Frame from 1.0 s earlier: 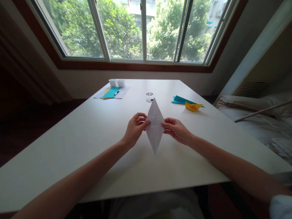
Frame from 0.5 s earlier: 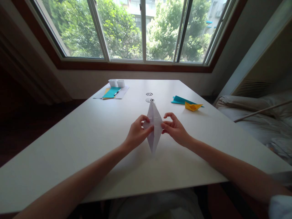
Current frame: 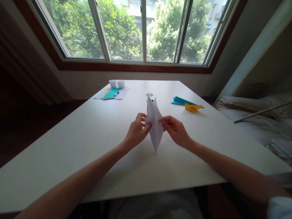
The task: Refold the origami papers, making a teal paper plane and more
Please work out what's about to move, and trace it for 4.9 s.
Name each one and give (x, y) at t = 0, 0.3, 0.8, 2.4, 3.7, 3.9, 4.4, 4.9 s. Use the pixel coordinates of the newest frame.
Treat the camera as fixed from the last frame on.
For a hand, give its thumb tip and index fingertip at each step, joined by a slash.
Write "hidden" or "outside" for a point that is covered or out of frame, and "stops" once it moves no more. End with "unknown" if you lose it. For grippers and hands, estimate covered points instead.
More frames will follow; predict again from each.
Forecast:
white origami paper: (155, 124) (154, 123) (157, 119) (162, 113) (159, 114) (159, 113) (155, 120) (157, 127)
left hand: (150, 124)/(148, 118) (150, 121)/(149, 125) (155, 125)/(153, 128) (149, 122)/(148, 119) (157, 126)/(151, 128) (158, 126)/(152, 129) (147, 121)/(143, 123) (149, 132)/(153, 128)
right hand: (163, 123)/(160, 122) (163, 124)/(160, 122) (157, 127)/(161, 121) unknown

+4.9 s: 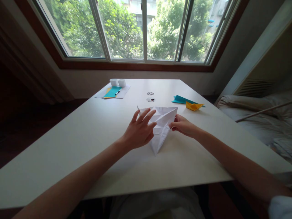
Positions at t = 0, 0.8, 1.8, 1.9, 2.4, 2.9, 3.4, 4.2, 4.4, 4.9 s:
white origami paper: (159, 125) (156, 133) (152, 132) stops
yellow origami paper: hidden hidden (191, 108) (188, 105) (162, 120) (155, 117) (157, 120) (164, 124) (163, 124) (158, 123)
left hand: (151, 130)/(155, 126) (155, 148)/(157, 130) (151, 131)/(153, 128) (153, 130)/(156, 127) (166, 129)/(162, 113) (149, 120)/(152, 115) (153, 118)/(151, 116) (158, 127)/(160, 126) (158, 125)/(159, 126) (144, 108)/(144, 109)
right hand: (169, 126)/(166, 118) (168, 138)/(162, 123) (194, 108)/(192, 107) (191, 106)/(189, 105) (163, 124)/(167, 125) (171, 123)/(176, 123) (169, 121)/(167, 115) (170, 119)/(166, 119) stops

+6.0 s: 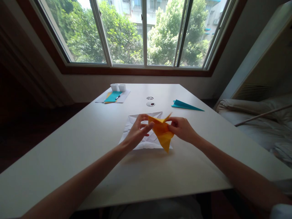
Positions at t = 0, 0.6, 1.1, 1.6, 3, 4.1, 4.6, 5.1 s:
yellow origami paper: (162, 131) (157, 134) (156, 135) (156, 135) (151, 120) (147, 114) (148, 116) (146, 118)
left hand: (155, 123)/(151, 119) (155, 126)/(154, 126) (157, 135)/(156, 129) (152, 137)/(154, 128) (145, 122)/(140, 117) (143, 122)/(132, 116) (144, 122)/(138, 117) (143, 124)/(140, 120)
right hand: (169, 126)/(163, 123) (164, 133)/(157, 130) (161, 136)/(155, 133) (162, 125)/(162, 127) (165, 125)/(167, 127) (159, 127)/(157, 133) (158, 133)/(157, 133) (158, 133)/(159, 129)

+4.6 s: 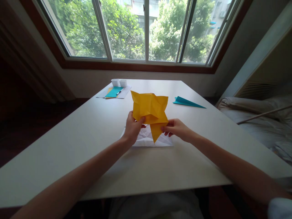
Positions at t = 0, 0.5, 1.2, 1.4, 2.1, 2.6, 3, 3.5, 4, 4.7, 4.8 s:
yellow origami paper: (151, 111) (149, 113) (157, 115) (157, 119) (163, 125) (156, 124) (146, 130) (147, 131) (139, 130) (128, 123) (128, 123)
teal paper plane sheet: (185, 102) (185, 102) (185, 102) (185, 102) (185, 102) (185, 102) (185, 102) (185, 102) (181, 102) (168, 102) (164, 104)
left hand: (147, 117)/(141, 112) (145, 119)/(143, 115) (152, 120)/(147, 113) (150, 123)/(148, 117) (153, 129)/(156, 127) (134, 141)/(136, 144) (142, 146)/(137, 147) (144, 150)/(148, 126) (134, 149)/(141, 126) (151, 129)/(153, 127) (157, 129)/(157, 127)
right hand: (161, 129)/(159, 129) (161, 128)/(162, 125) (164, 123)/(162, 122) (166, 126)/(163, 124) (167, 124)/(164, 122) (167, 116)/(166, 117) (161, 120)/(159, 115) (161, 123)/(159, 116) (183, 103)/(183, 97) (169, 111)/(167, 110) (164, 116)/(161, 113)

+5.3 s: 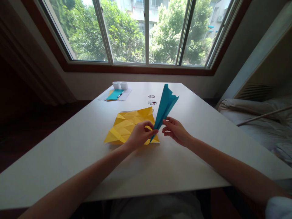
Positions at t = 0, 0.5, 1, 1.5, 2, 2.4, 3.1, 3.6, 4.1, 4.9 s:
teal paper plane sheet: (165, 108) (163, 110) (163, 104) (152, 106) (152, 107) (158, 127) (160, 144) (161, 141) (159, 143) (157, 140)
left hand: (160, 130)/(155, 131) (158, 125)/(154, 126) (159, 126)/(153, 126) (144, 115)/(141, 116) (145, 117)/(139, 115) (145, 127)/(141, 124) (148, 135)/(152, 128) (147, 125)/(147, 125) (148, 129)/(150, 126) (141, 130)/(143, 125)
right hand: (163, 120)/(162, 121) (162, 121)/(162, 118) (163, 120)/(162, 119) (162, 125)/(161, 122) (159, 136)/(156, 132) (181, 109)/(180, 106) (162, 134)/(156, 129) (165, 132)/(154, 128) (163, 127)/(155, 124) (164, 107)/(163, 108)

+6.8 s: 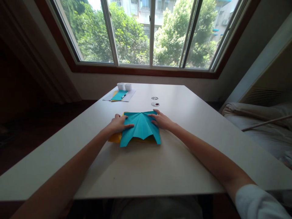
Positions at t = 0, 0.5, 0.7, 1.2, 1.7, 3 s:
yellow origami paper: (115, 137) (115, 137) (115, 137) (114, 129) (113, 121) (109, 116)
teal paper plane sheet: (141, 127) (137, 130) (139, 131) (138, 133) (136, 129) (90, 124)
left hand: (133, 124)/(127, 117) (125, 123)/(130, 121) (138, 121)/(133, 123) (140, 126)/(136, 114) (135, 124)/(140, 121) (104, 112)/(95, 112)
right hand: (152, 121)/(148, 115) (149, 121)/(148, 123) (145, 121)/(144, 121) (146, 127)/(147, 115) (143, 128)/(145, 113) (166, 128)/(161, 122)

